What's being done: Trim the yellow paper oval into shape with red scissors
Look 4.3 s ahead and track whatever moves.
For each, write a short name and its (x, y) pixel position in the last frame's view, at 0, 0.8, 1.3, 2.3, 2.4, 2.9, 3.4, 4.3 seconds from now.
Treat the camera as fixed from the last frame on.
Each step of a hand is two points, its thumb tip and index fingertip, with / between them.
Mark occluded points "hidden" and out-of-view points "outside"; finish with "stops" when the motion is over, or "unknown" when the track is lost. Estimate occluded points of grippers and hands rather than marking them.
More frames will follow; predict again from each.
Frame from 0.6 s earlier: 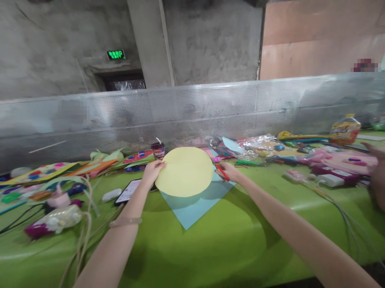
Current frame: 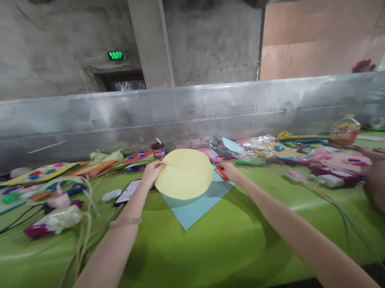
yellow paper oval: (184, 174) (185, 173) (185, 173) (184, 176) (185, 178) (191, 192) (192, 168) (188, 167)
red scissors: (220, 171) (220, 171) (220, 172) (220, 171) (221, 170) (217, 170) (221, 163) (219, 170)
left hand: (167, 163)/(167, 164) (167, 163)/(168, 164) (167, 163)/(168, 164) (168, 164)/(168, 165) (169, 165)/(169, 166) (178, 169)/(179, 170) (174, 164)/(175, 164) (169, 160)/(170, 161)
right hand: (217, 171)/(221, 174) (216, 172)/(220, 175) (216, 171)/(220, 175) (216, 170)/(221, 174) (215, 169)/(219, 174) (211, 172)/(213, 172) (214, 163)/(216, 164) (215, 171)/(217, 173)

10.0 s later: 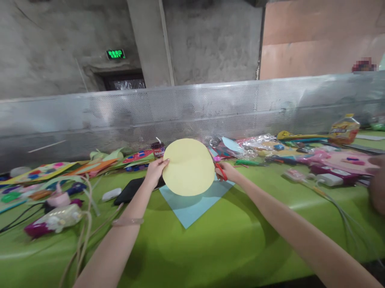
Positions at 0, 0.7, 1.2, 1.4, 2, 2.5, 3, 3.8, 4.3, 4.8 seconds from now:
yellow paper oval: (188, 167) (187, 169) (193, 196) (191, 212) (191, 211) (186, 172) stops
red scissors: (220, 170) (220, 169) (222, 163) (219, 167) (212, 172) (221, 165) (221, 168) stops
left hand: (171, 160)/(171, 159) (170, 161)/(171, 161) (182, 172)/(183, 175) (186, 178)/(185, 182) (187, 177)/(186, 180) (171, 161)/(171, 163) (169, 160)/(169, 160) stops
right hand: (216, 171)/(217, 173) (215, 169)/(217, 172) (215, 160)/(215, 168) (211, 169)/(213, 173) (208, 176)/(212, 177) (214, 163)/(216, 167) (217, 169)/(219, 171) stops

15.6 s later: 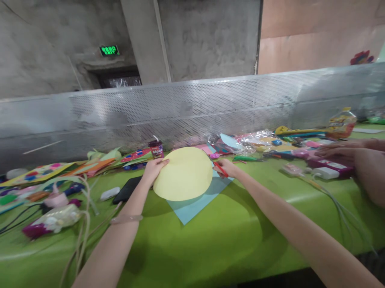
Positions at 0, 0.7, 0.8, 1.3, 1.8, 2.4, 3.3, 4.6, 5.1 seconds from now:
yellow paper oval: (183, 174) (183, 175) (183, 175) (183, 175) (183, 175) (183, 176) (184, 176) (181, 177) (187, 188)
left hand: (170, 160)/(169, 160) (170, 160)/(168, 160) (170, 160)/(168, 160) (170, 161)/(169, 161) (170, 161)/(168, 161) (171, 161)/(169, 162) (171, 161)/(170, 162) (170, 162)/(169, 163) (177, 166)/(177, 166)
right hand: (214, 168)/(219, 172) (216, 168)/(220, 172) (216, 168)/(220, 172) (215, 168)/(219, 172) (215, 169)/(219, 172) (215, 169)/(219, 172) (215, 169)/(219, 172) (216, 168)/(220, 172) (209, 166)/(212, 168)

